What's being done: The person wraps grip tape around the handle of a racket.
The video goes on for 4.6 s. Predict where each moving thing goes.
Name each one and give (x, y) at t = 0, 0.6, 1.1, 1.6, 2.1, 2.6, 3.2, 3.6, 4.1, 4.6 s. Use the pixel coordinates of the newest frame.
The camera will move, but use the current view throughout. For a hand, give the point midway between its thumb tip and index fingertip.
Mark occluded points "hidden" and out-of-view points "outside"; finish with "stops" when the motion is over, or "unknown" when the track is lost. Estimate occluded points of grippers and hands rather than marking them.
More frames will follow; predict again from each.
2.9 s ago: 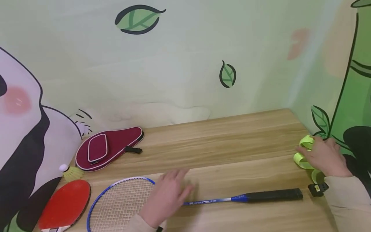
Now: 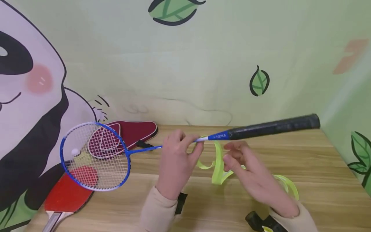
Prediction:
blue badminton racket: (152, 148) (144, 148) (138, 146) (149, 138) (144, 151) (133, 142) (126, 153) (130, 157) (125, 158) (125, 159)
neon yellow grip tape: (223, 169) (230, 163) (241, 162) (249, 160) (249, 163) (243, 171) (244, 157) (243, 153) (232, 157) (232, 160)
left hand: (198, 138) (198, 134) (198, 138) (228, 157) (221, 136) (196, 128) (203, 129) (210, 132) (205, 130) (204, 130)
right hand: (219, 153) (215, 156) (233, 140) (244, 137) (241, 138) (231, 151) (241, 146) (232, 143) (220, 155) (218, 156)

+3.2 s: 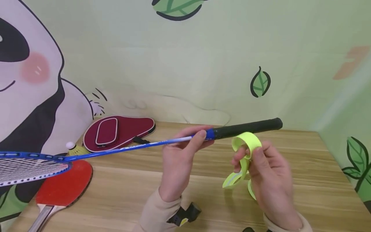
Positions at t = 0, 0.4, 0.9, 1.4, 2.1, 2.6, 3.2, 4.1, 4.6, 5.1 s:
blue badminton racket: (125, 149) (129, 153) (123, 154) (124, 155) (125, 151) (130, 144) (128, 148) (134, 145) stops
neon yellow grip tape: (245, 158) (244, 153) (232, 157) (231, 160) (230, 160) (232, 156) (233, 154) (232, 152) (234, 153) (235, 150)
left hand: (204, 128) (210, 131) (206, 129) (205, 129) (206, 131) (209, 134) (212, 136) (209, 138) (212, 139) (213, 136)
right hand: (242, 146) (232, 143) (220, 154) (218, 156) (216, 155) (218, 152) (217, 150) (223, 143) (222, 146) (224, 149)

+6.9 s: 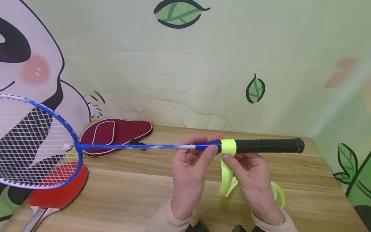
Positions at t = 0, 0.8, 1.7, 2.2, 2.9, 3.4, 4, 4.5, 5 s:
blue badminton racket: (128, 147) (132, 142) (127, 148) (126, 154) (129, 152) (128, 149) (128, 146) (130, 143) (127, 145)

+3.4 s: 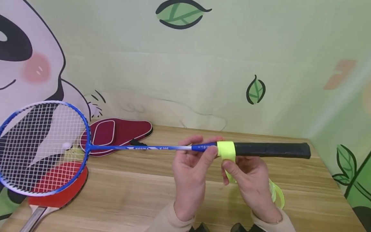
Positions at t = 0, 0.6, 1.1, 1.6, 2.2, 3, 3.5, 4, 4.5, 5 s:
blue badminton racket: (130, 148) (129, 145) (132, 142) (129, 144) (127, 144) (128, 140) (126, 141) (127, 138) (125, 142) (124, 141)
right hand: (218, 156) (221, 149) (221, 149) (219, 153) (222, 148) (220, 150) (218, 152) (217, 152) (218, 154) (216, 155)

